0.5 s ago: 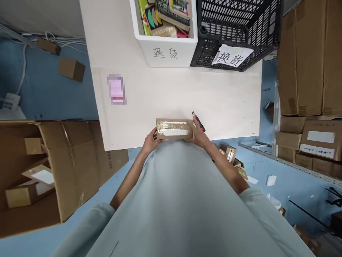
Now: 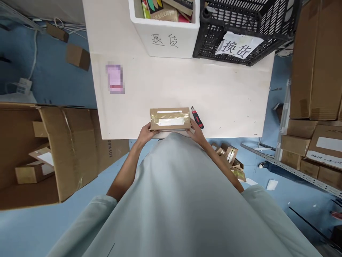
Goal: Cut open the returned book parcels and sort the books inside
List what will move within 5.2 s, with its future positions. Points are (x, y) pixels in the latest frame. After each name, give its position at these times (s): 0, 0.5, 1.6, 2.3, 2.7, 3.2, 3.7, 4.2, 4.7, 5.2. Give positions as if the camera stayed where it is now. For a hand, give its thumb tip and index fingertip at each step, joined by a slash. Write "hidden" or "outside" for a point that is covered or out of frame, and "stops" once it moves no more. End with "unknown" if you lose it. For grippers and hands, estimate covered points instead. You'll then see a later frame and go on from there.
small taped cardboard parcel: (170, 119) (168, 120) (165, 122) (172, 118) (174, 117) (163, 121) (156, 122) (170, 128) (166, 124) (169, 122)
left hand: (160, 131)/(158, 124) (160, 132)/(153, 125) (151, 125)/(150, 124) (165, 129)/(165, 124) (169, 130)/(165, 120) (148, 129)/(149, 127) (140, 131)/(139, 131) (158, 139)/(154, 138) (153, 129)/(151, 128) (154, 126)/(154, 125)

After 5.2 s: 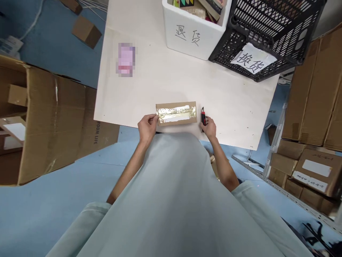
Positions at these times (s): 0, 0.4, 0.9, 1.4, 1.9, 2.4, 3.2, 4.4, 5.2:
small taped cardboard parcel: (176, 114) (189, 113) (189, 112) (188, 112) (189, 113) (190, 114) (182, 114) (190, 107) (191, 107)
red and black utility knife: (204, 118) (208, 106) (156, 99) (157, 99) (206, 106) (219, 106) (222, 109) (192, 98) (155, 83)
left hand: (157, 116)/(157, 116) (172, 116)/(173, 111) (172, 117)/(174, 111) (172, 117)/(174, 111) (172, 117)/(174, 111) (171, 116)/(174, 112) (164, 116)/(165, 112) (176, 103)/(175, 100) (179, 103)/(177, 102)
right hand: (202, 123)/(205, 117) (213, 111)/(212, 110) (183, 116)/(182, 113) (187, 114)/(182, 112) (216, 113)/(213, 114) (220, 114)/(217, 114) (207, 117)/(202, 115) (201, 114)/(199, 108) (182, 118)/(181, 114)

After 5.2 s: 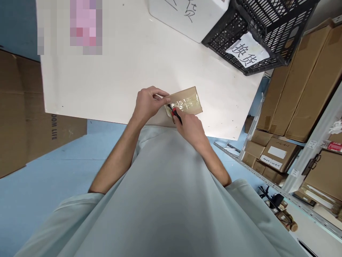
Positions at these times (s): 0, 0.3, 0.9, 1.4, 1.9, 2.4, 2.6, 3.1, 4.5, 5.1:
small taped cardboard parcel: (184, 104) (184, 104) (183, 105) (181, 104) (180, 104) (181, 107) (182, 107) (166, 107) (179, 109) (180, 109)
red and black utility knife: (176, 114) (176, 120) (189, 122) (202, 113) (198, 109) (198, 115) (198, 119) (197, 114) (174, 110) (183, 109)
left hand: (171, 99)/(168, 97) (168, 100)/(167, 97) (166, 100)/(167, 96) (195, 107)/(196, 106) (194, 108)/(196, 106) (194, 110)/(197, 109) (194, 109)/(196, 110) (166, 113)/(168, 105) (163, 112)/(164, 104) (163, 111)/(163, 104)
right hand: (175, 117)/(173, 111) (179, 125)/(178, 119) (190, 123)/(187, 114) (201, 114)/(197, 109) (200, 114)/(198, 105) (200, 124)/(199, 114) (201, 127)/(200, 120) (197, 112)/(195, 108) (180, 113)/(172, 107) (184, 112)/(176, 108)

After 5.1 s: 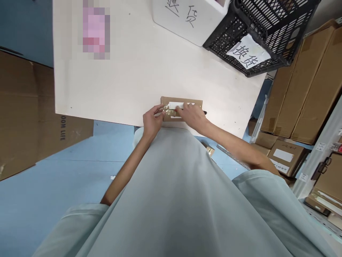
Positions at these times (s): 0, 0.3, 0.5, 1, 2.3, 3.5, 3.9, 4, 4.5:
red and black utility knife: (184, 110) (207, 113) (213, 114) (203, 117) (189, 119) (177, 125) (170, 130) (174, 129) (203, 115)
left hand: (165, 112)/(165, 105) (165, 112)/(165, 105) (166, 111)/(166, 106) (162, 111)/(162, 105) (172, 104)/(168, 99) (169, 103)/(171, 102) (168, 100)/(168, 99) (168, 100)/(168, 100) (175, 105)/(169, 94)
right hand: (185, 112)/(178, 108) (211, 116)/(202, 111) (215, 117)/(206, 113) (202, 117)/(197, 113) (188, 122)/(187, 111) (182, 134)/(180, 121) (180, 138)/(173, 127) (181, 138)/(175, 127) (200, 114)/(196, 118)

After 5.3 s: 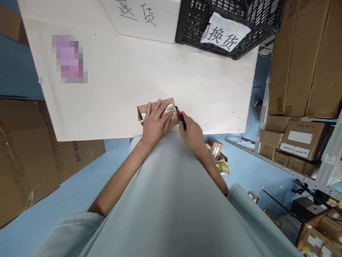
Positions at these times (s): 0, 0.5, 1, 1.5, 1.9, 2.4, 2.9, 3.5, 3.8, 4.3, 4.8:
small taped cardboard parcel: (158, 114) (153, 117) (141, 119) (164, 109) (165, 109) (163, 109) (162, 109) (162, 109) (164, 109) stops
red and black utility knife: (181, 119) (181, 121) (170, 124) (177, 117) (139, 123) (115, 122) (110, 120) (114, 120) (131, 129) (123, 126) (181, 113)
left hand: (173, 118)/(176, 112) (165, 119)/(166, 108) (130, 129)/(123, 113) (149, 124)/(142, 110) (143, 110)/(143, 105) (144, 108)/(144, 105) (144, 108)/(144, 105) (144, 108)/(145, 106) (144, 108)/(145, 106) (145, 108)/(145, 105) (153, 114)/(153, 106)
right hand: (182, 122)/(180, 113) (183, 122)/(180, 114) (175, 115)/(173, 115) (186, 108)/(187, 107) (168, 122)/(167, 113) (153, 126)/(155, 116) (151, 126)/(154, 114) (150, 133)/(152, 118) (160, 140)/(159, 127) (156, 129)/(156, 118) (190, 112)/(191, 102)

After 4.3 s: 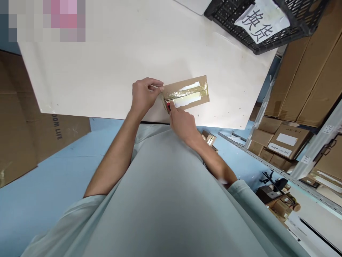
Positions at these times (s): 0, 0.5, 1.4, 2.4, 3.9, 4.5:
small taped cardboard parcel: (185, 94) (187, 94) (175, 96) (170, 98) (172, 94) (176, 96)
red and black utility knife: (169, 107) (226, 103) (233, 100) (235, 115) stops
left hand: (163, 89)/(162, 85) (172, 98)/(173, 88) (192, 107)/(195, 80) (155, 104)/(145, 96) (165, 113)/(167, 114) (169, 110)/(167, 102)
right hand: (174, 115)/(173, 102) (210, 102)/(211, 92) (206, 103)/(204, 100) (189, 92)/(186, 88) (177, 102)/(177, 101) (188, 111)/(187, 98)

